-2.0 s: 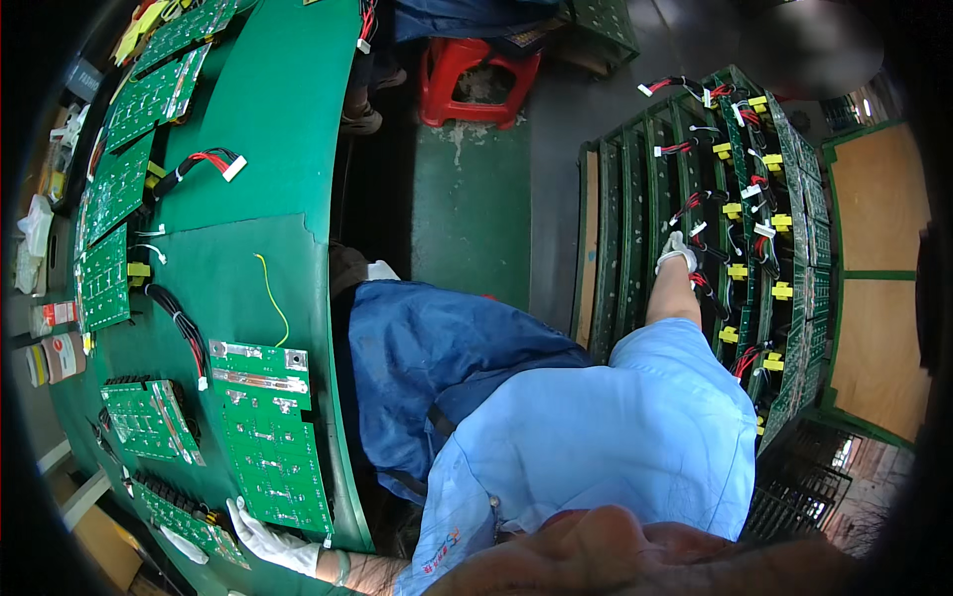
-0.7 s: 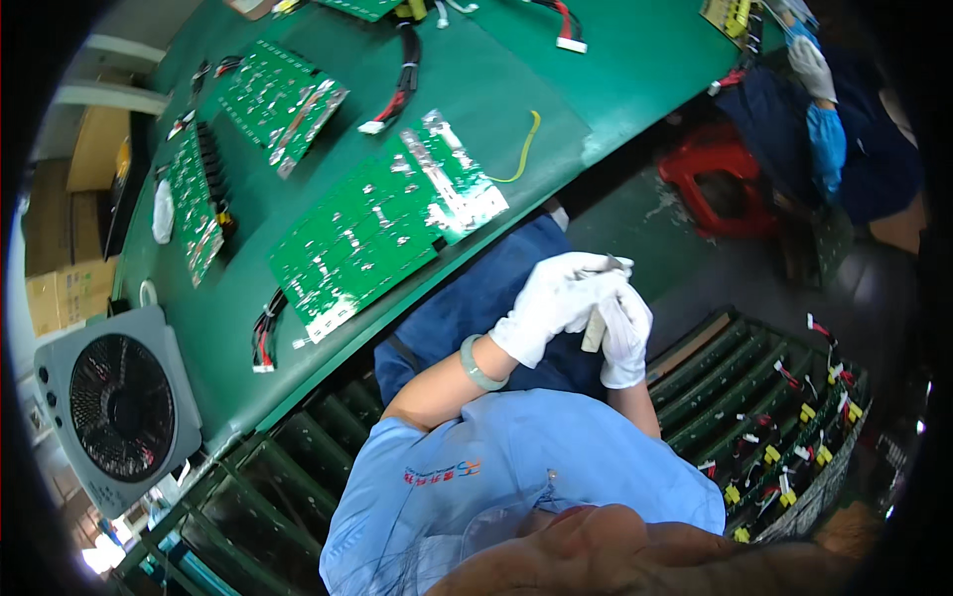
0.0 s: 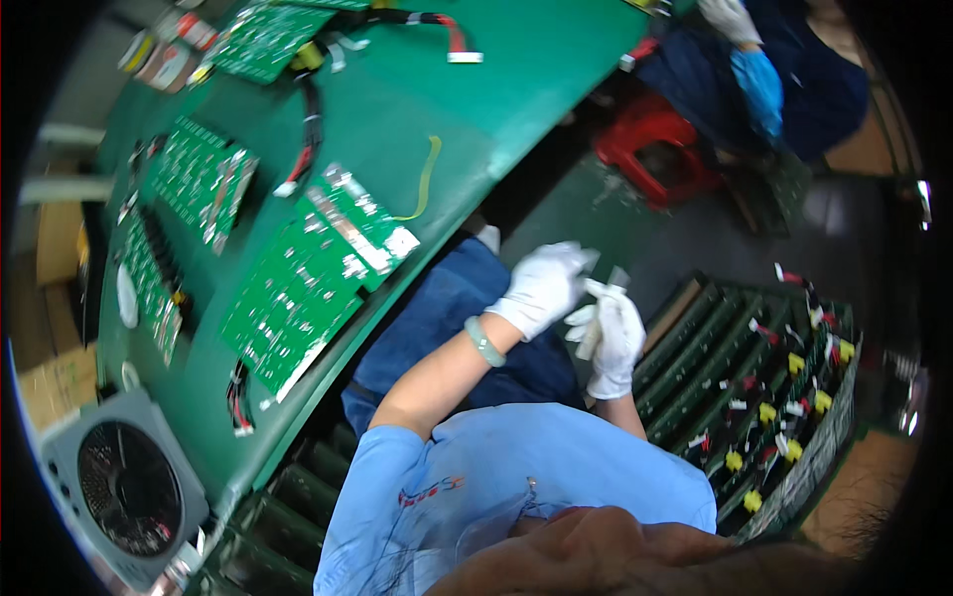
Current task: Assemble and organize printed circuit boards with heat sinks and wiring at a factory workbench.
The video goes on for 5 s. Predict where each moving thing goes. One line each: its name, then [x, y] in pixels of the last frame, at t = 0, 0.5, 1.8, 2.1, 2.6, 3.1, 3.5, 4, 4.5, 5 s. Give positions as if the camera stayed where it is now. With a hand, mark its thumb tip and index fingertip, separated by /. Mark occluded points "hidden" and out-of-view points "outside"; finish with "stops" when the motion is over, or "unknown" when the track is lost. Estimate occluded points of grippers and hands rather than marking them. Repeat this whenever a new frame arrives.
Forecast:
green circuit board with coils, yellow transformers and wires: [316, 283] [316, 283] [324, 284] [316, 290] [337, 291] [356, 303] [358, 306] [354, 304] [360, 304] [363, 299]
small white utility knife: [600, 316] [550, 270] [442, 276] [430, 285] [437, 298] [463, 314] [470, 314] hidden hidden hidden
left hand: [586, 277]/[577, 268] [531, 331]/[514, 335] [302, 362]/[268, 345] [277, 361]/[235, 359] [298, 364]/[269, 363] [313, 372]/[284, 366] [312, 365]/[286, 359] [300, 364]/[283, 358] [294, 362]/[276, 347] [291, 359]/[261, 349]
right hand: [609, 298]/[592, 284] [546, 281]/[538, 253] [429, 261]/[422, 238] [414, 271]/[412, 243] [417, 291]/[415, 253] [442, 303]/[444, 272] [451, 294]/[447, 269] [439, 299]/[433, 270] [441, 308]/[436, 284] [425, 320]/[425, 275]

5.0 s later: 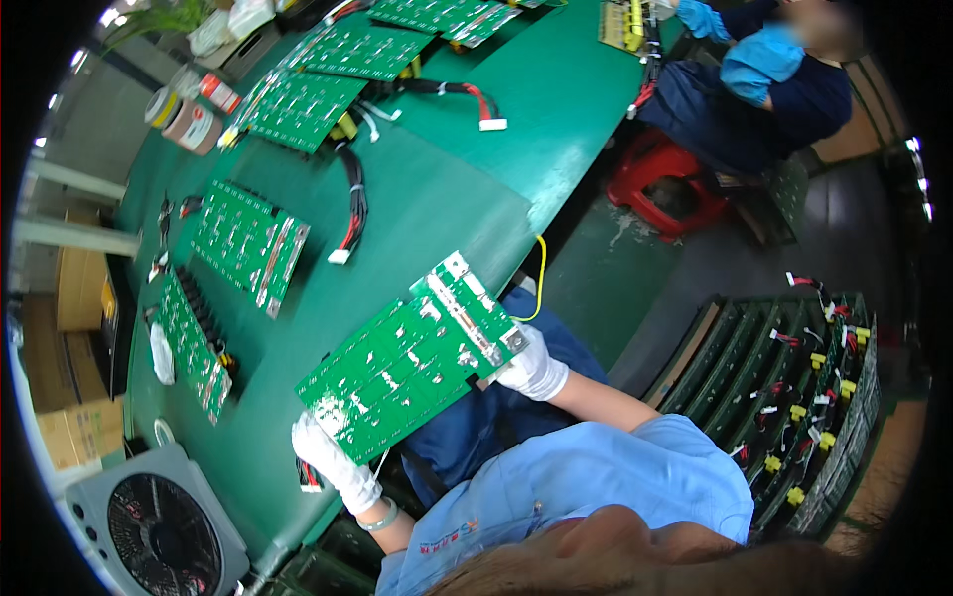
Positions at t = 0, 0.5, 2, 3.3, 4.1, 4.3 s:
green circuit board with coils, yellow transformers and wires: [412, 361] [407, 360] [364, 365] [386, 348] [399, 334] [400, 332]
small white utility knife: hidden hidden hidden [572, 226] [571, 269] [581, 249]
left hand: [339, 423]/[308, 413] [341, 418]/[314, 406] [297, 424]/[307, 434] [372, 411]/[332, 398] [390, 390]/[339, 367] [388, 390]/[342, 367]
right hand: [471, 375]/[469, 334] [468, 369]/[459, 338] [422, 351]/[423, 315] [559, 225]/[563, 208] [551, 265]/[557, 238] [556, 245]/[566, 215]

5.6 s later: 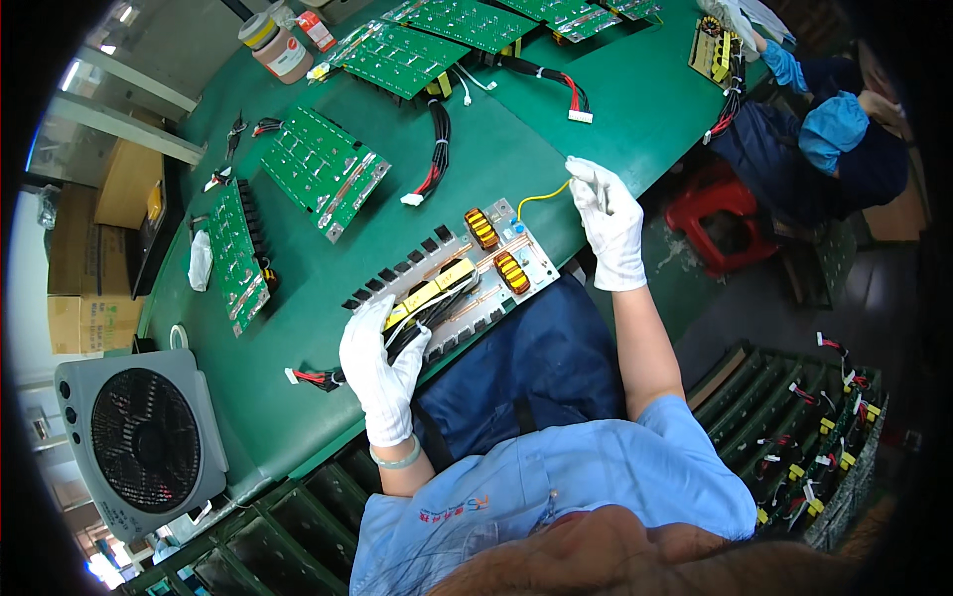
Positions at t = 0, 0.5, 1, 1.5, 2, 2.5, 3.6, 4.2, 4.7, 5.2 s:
small white utility knife: [599, 191] [611, 180] [580, 248] [552, 286] [636, 235] [579, 255] [551, 330] [567, 338] [598, 328] [603, 314]
right hand: [573, 185]/[577, 167] [574, 187]/[565, 176] [545, 244]/[533, 235] [522, 279]/[509, 263] [606, 218]/[612, 202] [545, 240]/[541, 219] [545, 316]/[526, 294] [565, 326]/[551, 301] [584, 308]/[574, 288] [579, 301]/[573, 281]

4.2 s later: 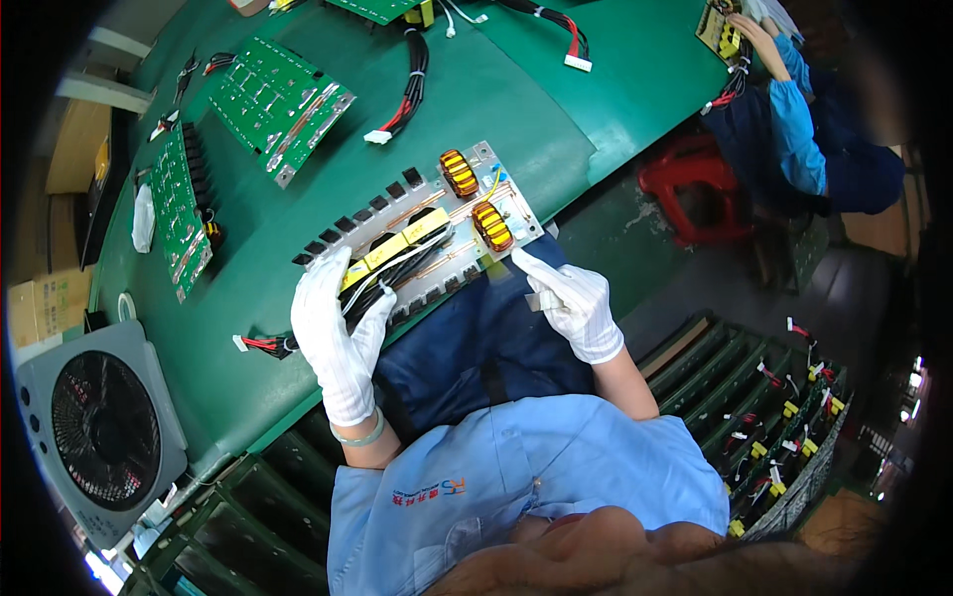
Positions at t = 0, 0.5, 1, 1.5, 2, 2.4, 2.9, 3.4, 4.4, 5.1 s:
green circuit board with coils, yellow transformers and wires: [421, 238] [412, 244] [412, 244] [411, 252] [391, 262] [405, 250] [403, 246] [427, 244] [431, 250] [426, 255]
small white utility knife: [543, 301] [579, 292] [585, 277] [585, 250] [443, 357] [440, 337] [436, 335] [529, 195] [464, 150] [460, 153]
left hand: [391, 298]/[348, 257] [324, 329]/[297, 305] [339, 339]/[304, 317] [334, 339]/[321, 328] [384, 392]/[383, 363] [376, 368]/[362, 346] [355, 352]/[347, 337] [331, 364]/[320, 361] [319, 362]/[308, 358] [346, 244]/[322, 237]
right hand: [541, 287]/[528, 260] [563, 269]/[555, 247] [558, 261]/[553, 239] [559, 226]/[553, 198] [422, 340]/[403, 301] [428, 331]/[419, 298] [431, 318]/[409, 294] [499, 191]/[500, 154] [470, 166]/[474, 139] [463, 163]/[478, 152]

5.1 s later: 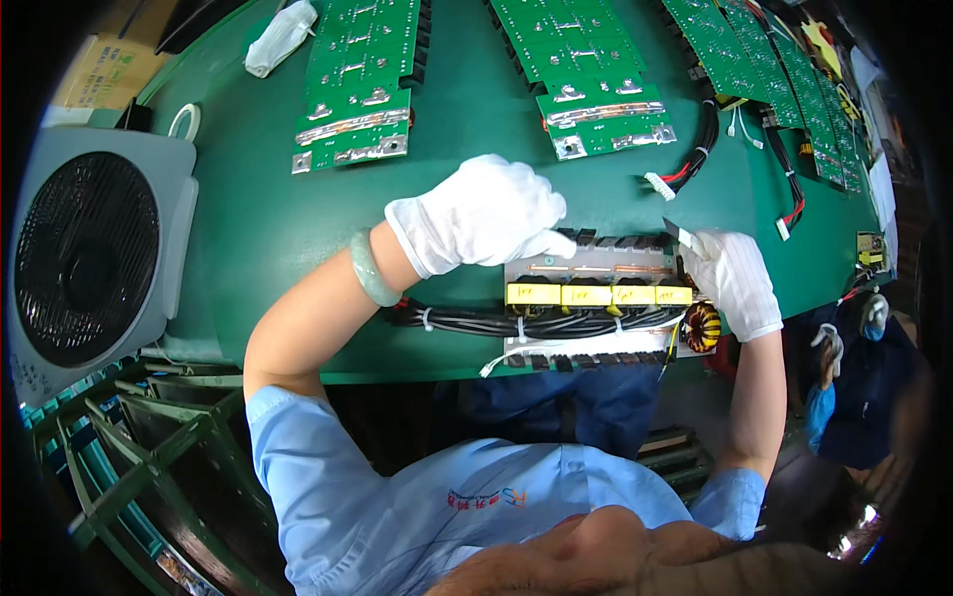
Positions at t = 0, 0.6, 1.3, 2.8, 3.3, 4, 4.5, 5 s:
small white utility knife: [686, 238] [684, 236] [668, 248] [715, 274] [714, 263] [697, 236] [721, 297] [720, 280]
left hand: [562, 248]/[533, 218] [617, 252]/[576, 224] [627, 256]/[591, 235] [642, 225]/[672, 217] [611, 293]/[645, 234] [556, 429]/[563, 411] [560, 434]/[570, 416] [501, 368]/[485, 360]
right hand: [687, 251]/[698, 249] [685, 246]/[702, 253] [678, 258]/[692, 264] [697, 270]/[708, 247] [696, 262]/[708, 241] [682, 251]/[701, 224] [701, 276]/[725, 252] [697, 266]/[717, 242]

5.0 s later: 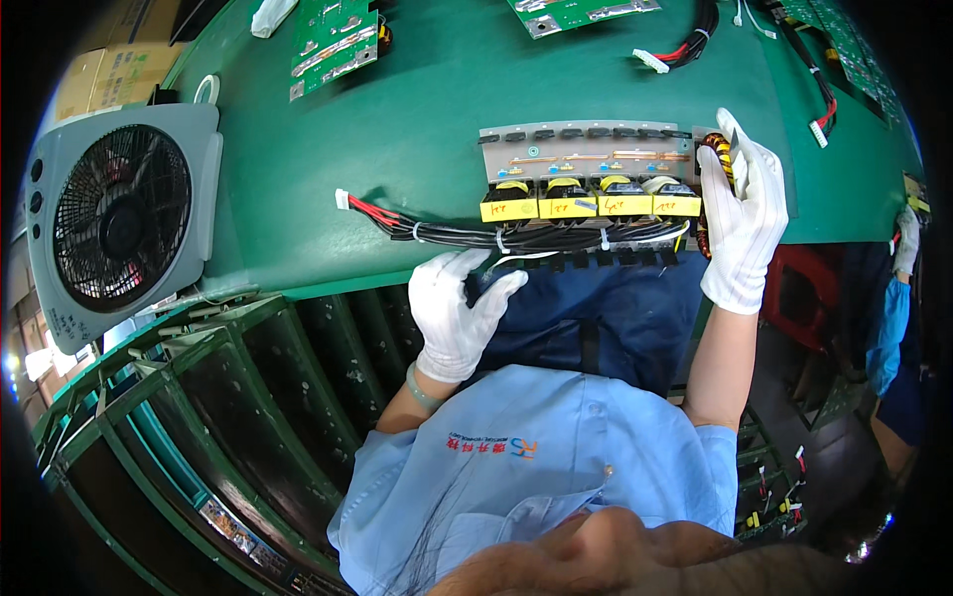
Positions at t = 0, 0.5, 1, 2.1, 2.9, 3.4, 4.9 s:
green circuit board with coils, yellow transformers and wires: [599, 197] [599, 192] [595, 192] [600, 195] [615, 184] [632, 193] [648, 191]
small white utility knife: [740, 167] [734, 140] [723, 131] [738, 153] [702, 124] [689, 113] [767, 162]
left hand: [506, 272]/[483, 258] [451, 202]/[448, 183] [506, 270]/[414, 188] [509, 320]/[512, 300] [605, 276]/[597, 154] [650, 297]/[652, 148] [506, 195]/[493, 138]
right hand: [712, 151]/[728, 120] [709, 144]/[718, 110] [701, 139]/[719, 117] [711, 151]/[722, 128] [700, 142]/[708, 123] [690, 138]/[703, 121] [748, 162]/[753, 150]

